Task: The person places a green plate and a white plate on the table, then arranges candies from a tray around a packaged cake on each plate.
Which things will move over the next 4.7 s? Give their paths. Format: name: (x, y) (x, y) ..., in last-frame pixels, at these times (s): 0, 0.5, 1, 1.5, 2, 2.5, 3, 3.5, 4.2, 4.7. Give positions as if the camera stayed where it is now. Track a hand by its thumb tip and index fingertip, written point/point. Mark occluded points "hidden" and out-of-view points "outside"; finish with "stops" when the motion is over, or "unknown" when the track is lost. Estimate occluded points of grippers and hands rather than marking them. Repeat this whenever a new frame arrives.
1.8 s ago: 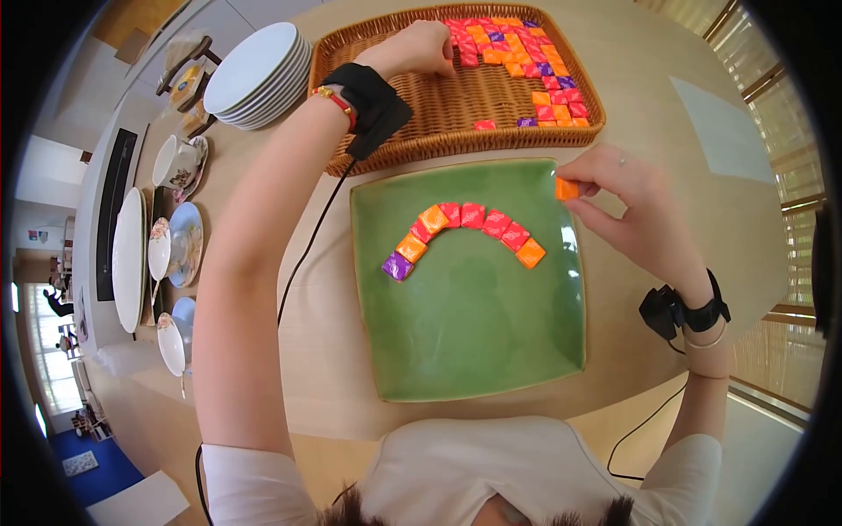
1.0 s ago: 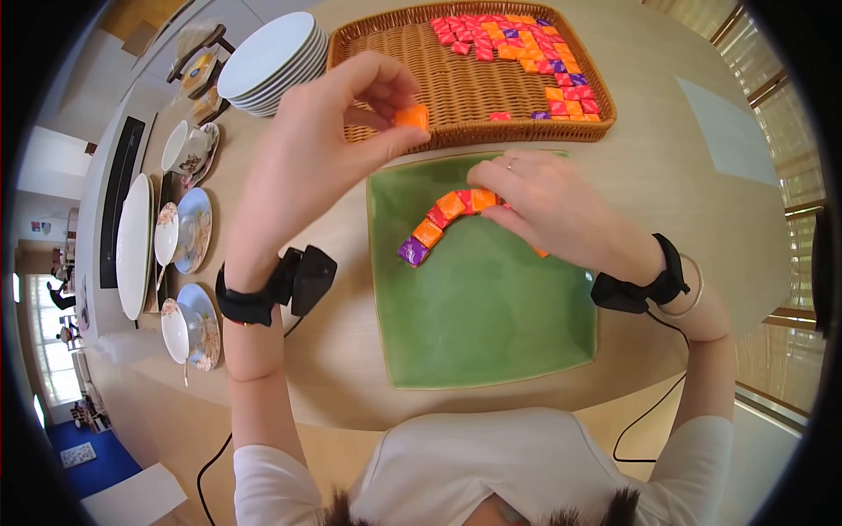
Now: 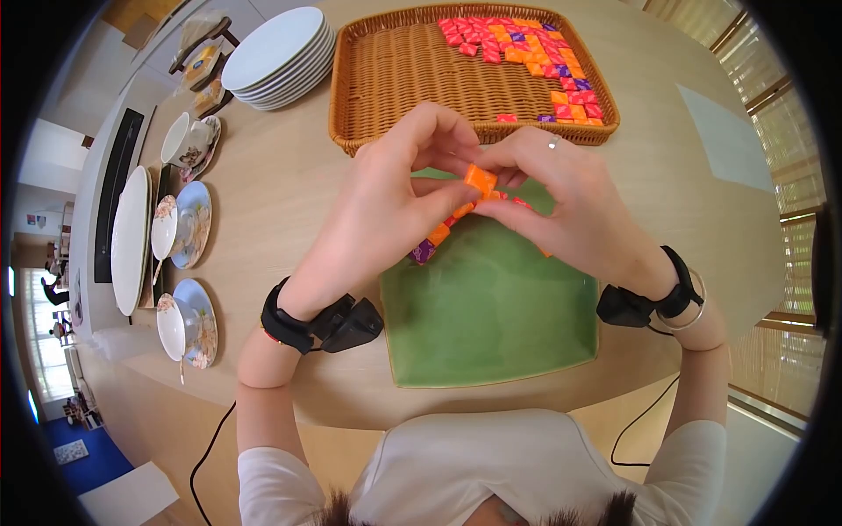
orange wrapped square candy: (480, 180) (521, 202) (513, 204) stops
left hand: (468, 192)/(469, 141) (435, 172)/(448, 134) (431, 197)/(443, 168) (438, 211)/(451, 183) (436, 213)/(448, 188) (428, 213)/(440, 178) (417, 262)/(425, 205) (409, 262)/(428, 209) (407, 257)/(420, 217) (406, 258)/(422, 223)
right hand: (491, 202)/(487, 169) (529, 210)/(531, 188) (519, 216)/(522, 194) (498, 213)/(494, 190) (515, 216)/(517, 187) (520, 218)/(521, 180) (558, 267)/(558, 224) (554, 259)/(552, 222) (502, 311)/(485, 275) (481, 297)/(461, 257)

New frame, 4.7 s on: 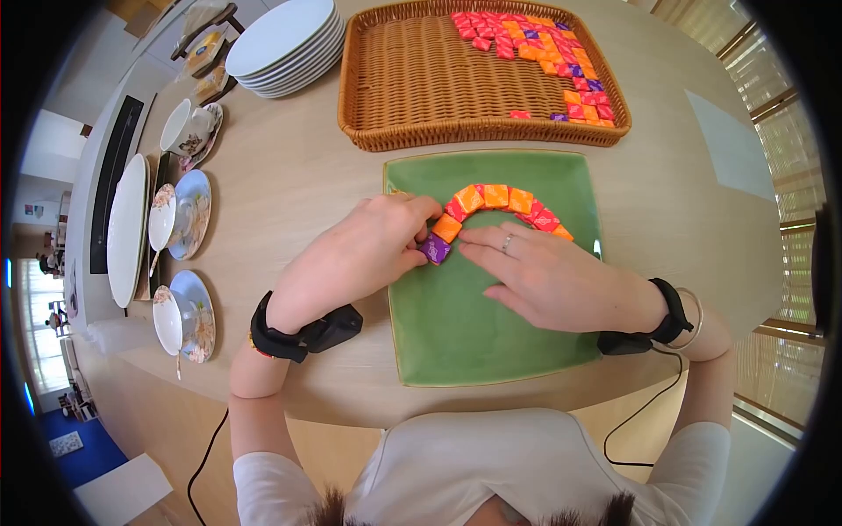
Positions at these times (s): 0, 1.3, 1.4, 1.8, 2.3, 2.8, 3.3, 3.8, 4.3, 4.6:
left hand: (416, 254)/(433, 219) (417, 256)/(415, 234) (419, 257)/(417, 234) (421, 260)/(416, 235) (411, 261)/(422, 223) stops
right hand: (492, 296)/(473, 254) (488, 308)/(461, 270) (489, 306)/(465, 268) (486, 290)/(471, 260) (576, 247)/(564, 194) (562, 260)/(552, 201) (594, 258)/(569, 243) (577, 225)/(554, 208) (555, 207)/(528, 189) (532, 208)/(498, 194)

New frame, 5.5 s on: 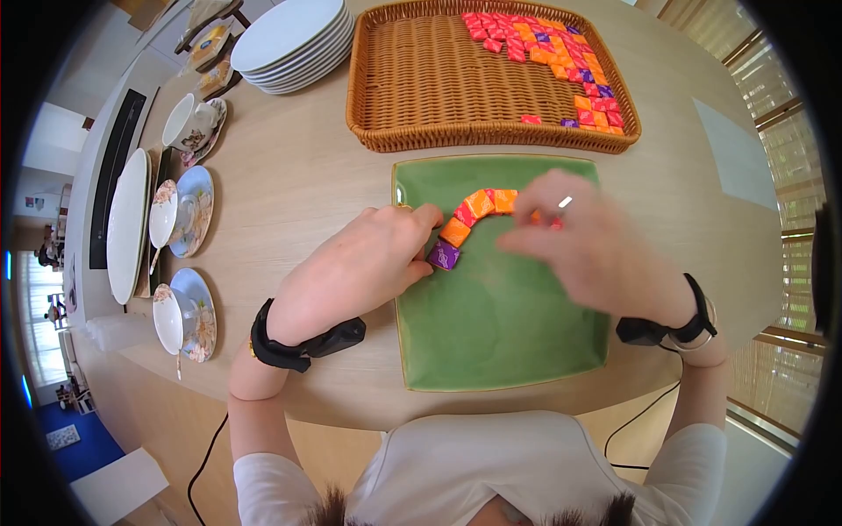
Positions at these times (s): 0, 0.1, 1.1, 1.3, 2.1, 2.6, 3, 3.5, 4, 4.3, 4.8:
pink-red wrapped square candy: (517, 55) (517, 55) (517, 55) (517, 53) (505, 190) (456, 211) (466, 224) (458, 214) (462, 217) stops
left hand: (417, 265)/(430, 226) (417, 266)/(430, 225) (420, 265)/(430, 230) (425, 264)/(428, 233) (424, 247)/(423, 196) (448, 202)/(437, 155) (457, 244)/(462, 175) (452, 233)/(459, 202) (461, 240)/(447, 208) (464, 244)/(452, 201) (466, 237)/(454, 204)
right hand: (545, 245)/(503, 238) (582, 202)/(538, 179) (529, 51)/(532, 36) (518, 61)/(522, 47) (509, 192)/(515, 164) (472, 214)/(475, 182) (482, 229)/(475, 198) (552, 186)/(537, 161) (583, 188)/(568, 163) (573, 193)/(563, 168) (538, 225)/(532, 194)

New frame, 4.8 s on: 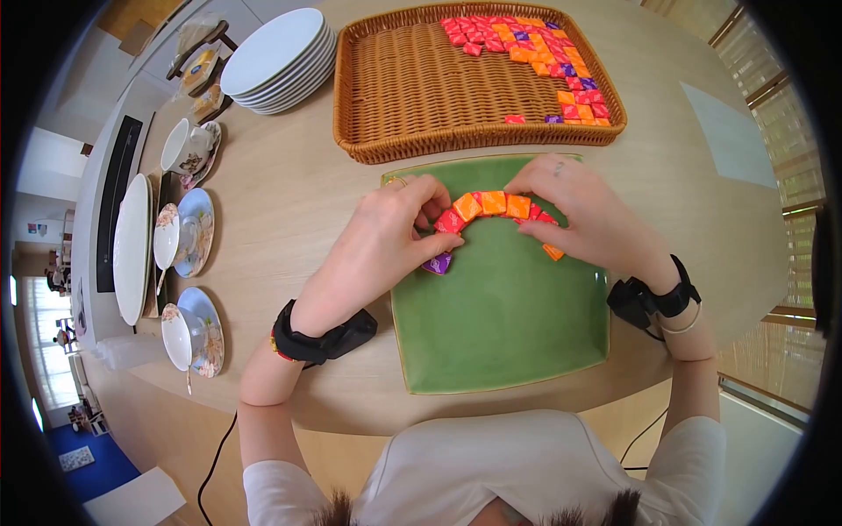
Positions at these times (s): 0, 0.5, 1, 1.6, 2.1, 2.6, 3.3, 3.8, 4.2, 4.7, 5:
left hand: (455, 241)/(441, 209) (455, 239)/(453, 197) (458, 241)/(464, 190) (453, 243)/(458, 188) (448, 238)/(453, 196) (450, 240)/(449, 199) (451, 252)/(449, 198) (444, 270)/(437, 204) (447, 273)/(436, 203) (430, 274)/(437, 202) (426, 273)/(442, 202)
right hand: (526, 224)/(517, 193) (526, 219)/(518, 195) (525, 221)/(519, 196) (507, 219)/(503, 195) (513, 219)/(513, 180) (532, 224)/(536, 195) (558, 213)/(561, 189) (556, 263)/(577, 229) (556, 258)/(576, 235) (558, 262)/(579, 236) (561, 263)/(580, 236)

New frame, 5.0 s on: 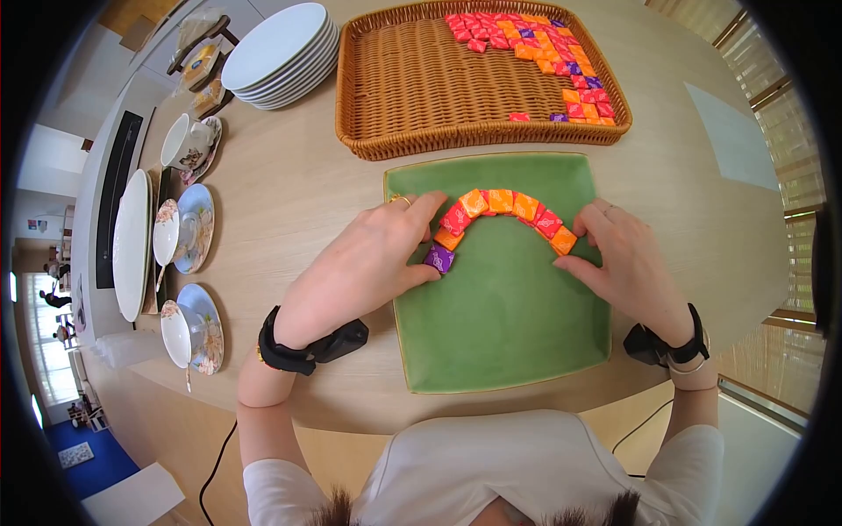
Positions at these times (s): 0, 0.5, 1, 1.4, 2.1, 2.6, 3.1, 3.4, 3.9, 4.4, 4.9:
left hand: (429, 271)/(445, 200) (446, 271)/(446, 195) (445, 268)/(442, 196) (442, 263)/(438, 194) (438, 274)/(445, 192) stops

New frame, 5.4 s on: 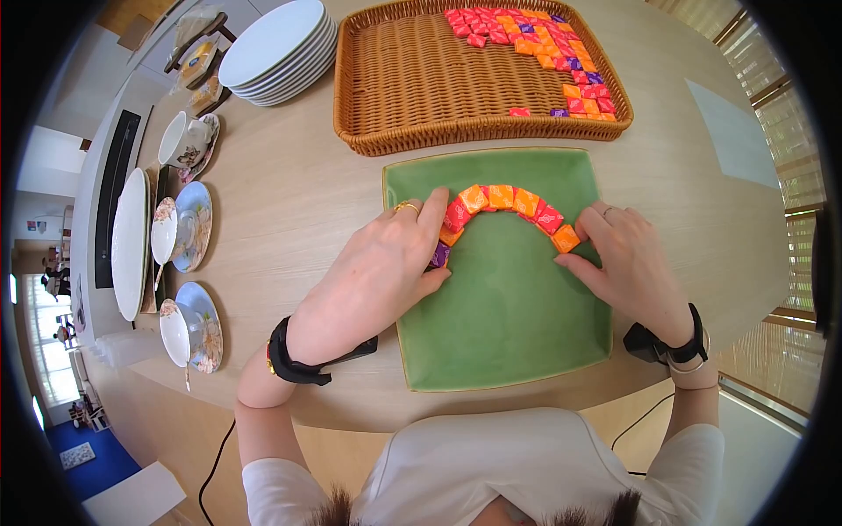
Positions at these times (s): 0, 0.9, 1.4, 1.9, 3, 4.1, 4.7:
left hand: (436, 274)/(444, 194) (434, 272)/(445, 193) (435, 274)/(445, 194) (435, 277)/(445, 194) (451, 276)/(439, 182) (417, 225)/(442, 181) (420, 225)/(444, 181)
right hand: (568, 259)/(588, 236) (563, 257)/(593, 236) (562, 257)/(594, 236) (564, 259)/(594, 236) (576, 237)/(595, 229) (504, 288)/(470, 256) (505, 289)/(472, 255)

